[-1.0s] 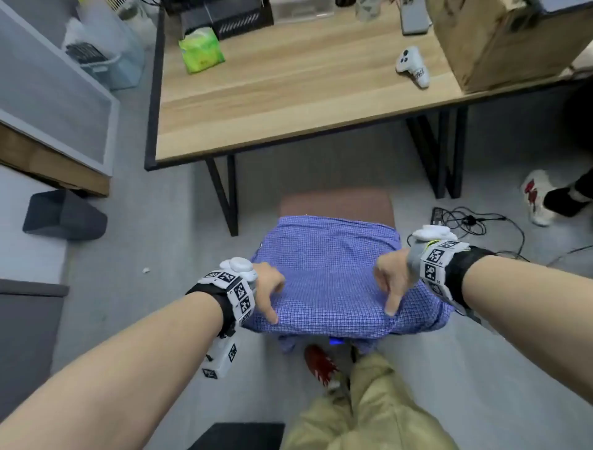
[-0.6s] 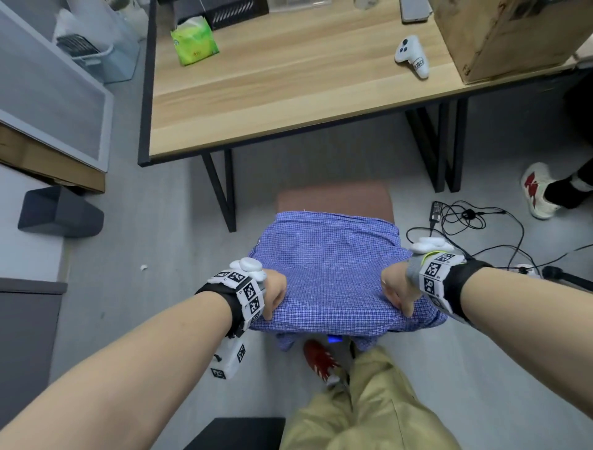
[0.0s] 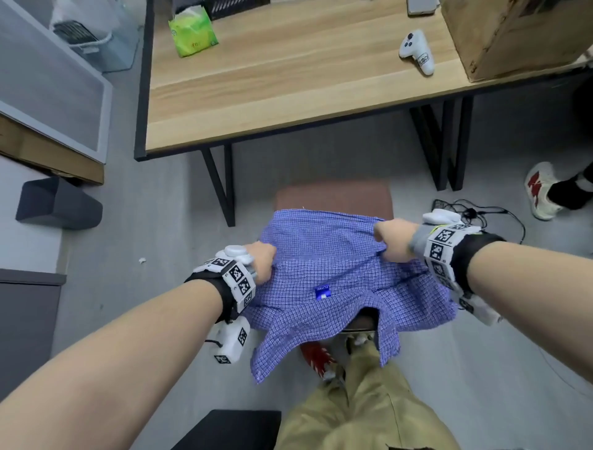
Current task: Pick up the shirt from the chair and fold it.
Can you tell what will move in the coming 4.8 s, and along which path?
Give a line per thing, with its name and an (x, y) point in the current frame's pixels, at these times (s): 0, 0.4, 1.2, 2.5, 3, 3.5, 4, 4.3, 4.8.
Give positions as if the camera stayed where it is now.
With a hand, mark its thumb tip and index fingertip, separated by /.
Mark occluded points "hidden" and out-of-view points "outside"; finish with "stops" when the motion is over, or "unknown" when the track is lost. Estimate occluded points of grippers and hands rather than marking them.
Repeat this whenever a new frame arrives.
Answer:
blue checked shirt: (334, 276) (331, 273) (358, 266) hidden hidden hidden (289, 106) (284, 42) (279, 71)
left hand: (266, 266)/(266, 264) (308, 316)/(301, 300) (303, 222)/(297, 230) unknown
right hand: (383, 256)/(383, 244) (357, 318)/(352, 297) (324, 196)/(336, 204) unknown

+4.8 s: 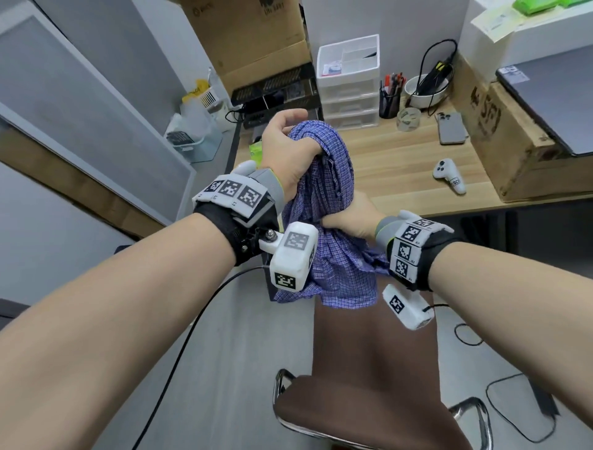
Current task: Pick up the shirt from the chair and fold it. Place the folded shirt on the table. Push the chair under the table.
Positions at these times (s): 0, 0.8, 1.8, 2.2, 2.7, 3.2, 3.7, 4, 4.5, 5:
blue checked shirt: (329, 213) (344, 215) (360, 188) (356, 185) (357, 177) stops
brown chair with chrome frame: (374, 366) (374, 366) (374, 366) (374, 366) (374, 366) (374, 366) (375, 348) (376, 348) (370, 302) (366, 270)
left hand: (322, 143)/(309, 119) (307, 145)/(302, 135) (317, 203)/(320, 185) (314, 211)/(317, 190) (309, 228)/(306, 216) (298, 304)/(291, 289) (297, 387)/(283, 386) (313, 394)/(301, 408) (323, 314)/(306, 325) (329, 247)/(314, 267)
right hand: (322, 222)/(326, 212) (363, 214)/(366, 216) (381, 187)/(372, 174) (379, 188)/(381, 183) (377, 208)/(383, 203) (406, 293)/(411, 286) (454, 403)/(465, 409) (456, 425)/(470, 438) (431, 320)/(455, 322) (418, 246)/(440, 260)

